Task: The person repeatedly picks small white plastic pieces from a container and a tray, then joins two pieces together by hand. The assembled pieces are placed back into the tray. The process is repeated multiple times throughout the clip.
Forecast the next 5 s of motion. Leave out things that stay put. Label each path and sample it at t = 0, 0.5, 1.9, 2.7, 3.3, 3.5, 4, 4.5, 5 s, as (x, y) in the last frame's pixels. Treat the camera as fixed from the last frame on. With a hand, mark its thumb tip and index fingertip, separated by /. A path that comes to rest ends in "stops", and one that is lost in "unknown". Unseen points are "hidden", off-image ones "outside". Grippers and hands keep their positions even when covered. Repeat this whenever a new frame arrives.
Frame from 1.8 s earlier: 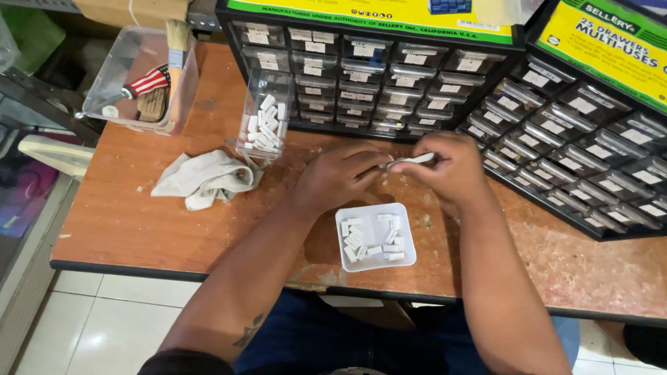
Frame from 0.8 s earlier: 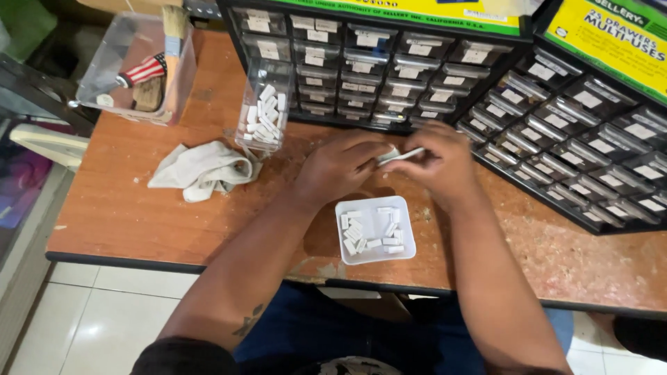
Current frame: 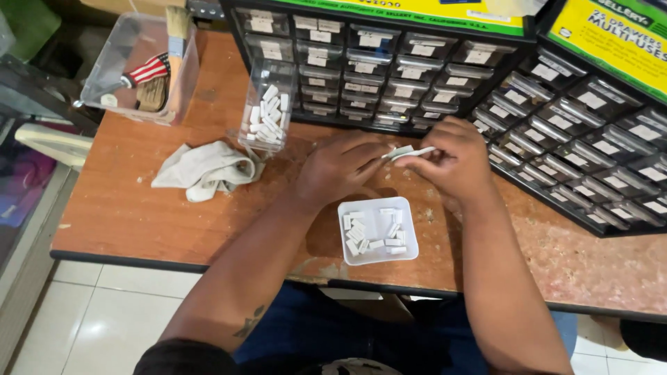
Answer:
white toothbrush: (415, 153) (401, 157) (399, 158) (408, 150) (403, 154) (414, 152) (397, 159) (406, 153) (409, 152)
right hand: (389, 169)/(418, 160) (380, 168)/(409, 161) (381, 167)/(408, 162) (385, 164)/(411, 158) (381, 166)/(409, 160) (386, 166)/(413, 158) (374, 166)/(401, 160) (384, 165)/(408, 158) (385, 166)/(412, 156)

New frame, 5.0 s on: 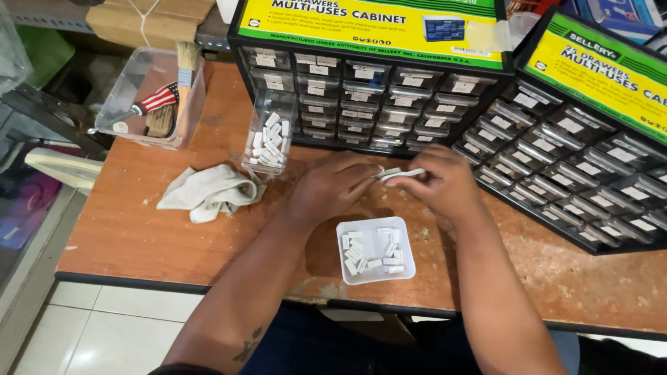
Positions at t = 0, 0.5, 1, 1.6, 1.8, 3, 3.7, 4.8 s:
white toothbrush: (404, 174) (390, 180) (397, 175) (402, 177) (407, 174) (408, 174) (396, 175) (408, 176)

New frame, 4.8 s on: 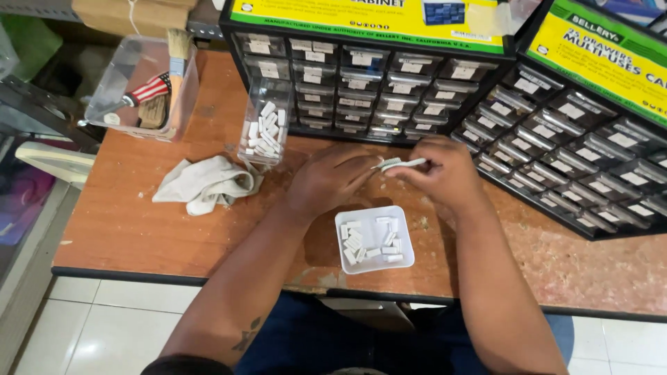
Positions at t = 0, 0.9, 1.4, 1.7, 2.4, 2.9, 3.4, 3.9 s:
white toothbrush: (406, 164) (399, 168) (405, 166) (402, 170) (392, 175) (395, 169) (409, 169) (402, 169)
right hand: (381, 179)/(407, 171) (379, 182)/(405, 170) (380, 183)/(407, 173) (378, 182)/(408, 174) (371, 188)/(401, 179) (377, 184)/(407, 175) (382, 185)/(413, 177) (377, 188)/(408, 179)

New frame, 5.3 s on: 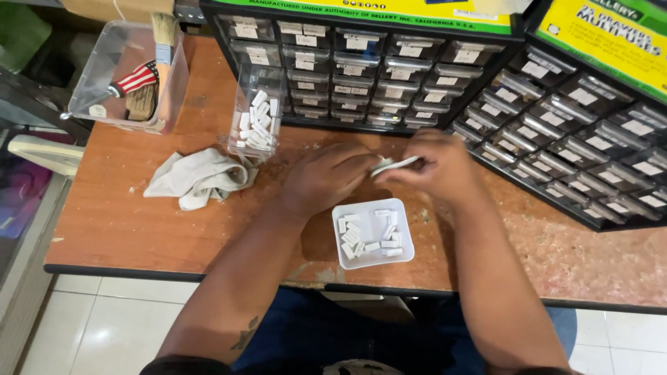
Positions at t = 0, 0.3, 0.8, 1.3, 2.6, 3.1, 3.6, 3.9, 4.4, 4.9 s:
white toothbrush: (398, 165) (403, 164) (389, 170) (389, 168) (400, 165) (409, 162) (398, 163) (406, 162) (394, 165) (382, 171)
left hand: (377, 169)/(378, 162) (375, 165)/(378, 159) (380, 169)/(381, 161) (378, 167)/(381, 161) (378, 175)/(383, 163) (375, 165)/(380, 147) (378, 165)/(384, 157) stops

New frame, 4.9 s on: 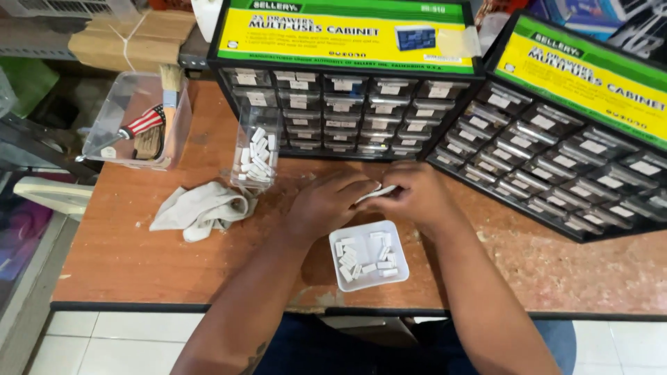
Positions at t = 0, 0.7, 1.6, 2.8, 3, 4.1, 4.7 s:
white toothbrush: (377, 193) (401, 179) (396, 184) (389, 154) (387, 153) (382, 155) (360, 172)
small white plastic piece: hidden (368, 185) hidden (368, 172) (359, 160) (359, 155) (355, 152)
left hand: (375, 192)/(375, 181) (371, 188)/(373, 178) (374, 190)/(374, 182) (369, 173)/(372, 162) (364, 166)/(365, 152) (356, 160)/(355, 149) (356, 158)/(355, 147)
right hand: (363, 201)/(390, 192) (377, 200)/(407, 191) (376, 201)/(402, 191) (397, 149)/(390, 171) (394, 150)/(388, 172) (395, 154)/(384, 173) (365, 177)/(362, 185)

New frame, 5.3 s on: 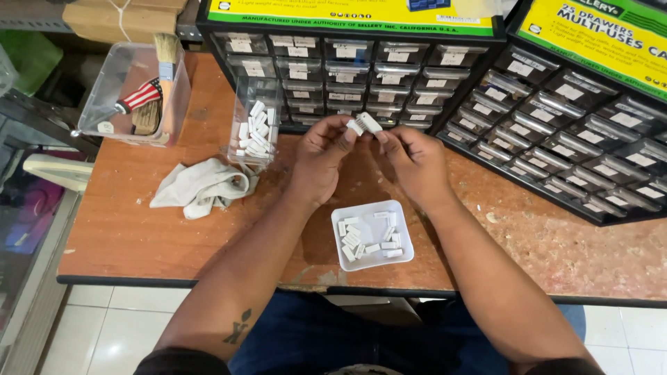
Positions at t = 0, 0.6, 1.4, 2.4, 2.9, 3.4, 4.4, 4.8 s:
white toothbrush: (376, 130) (386, 119) (387, 126) (381, 132) (375, 141) (382, 132) stops
small white plastic piece: (380, 215) (380, 215) (380, 215) (386, 195) (357, 134) (348, 131) (354, 134) (348, 132)
left hand: (353, 130)/(352, 118) (355, 131)/(351, 120) (338, 210)/(340, 206) (370, 201)/(382, 189) (357, 137)/(358, 125) (347, 134)/(348, 123) (357, 136)/(349, 126) (354, 132)/(347, 126)
right hand: (377, 145)/(372, 150) (388, 136)/(381, 141) (392, 132)/(395, 141) (387, 136)/(390, 142) (382, 141)/(383, 152) (386, 137)/(389, 156) (381, 138)/(383, 158) (385, 135)/(384, 161)

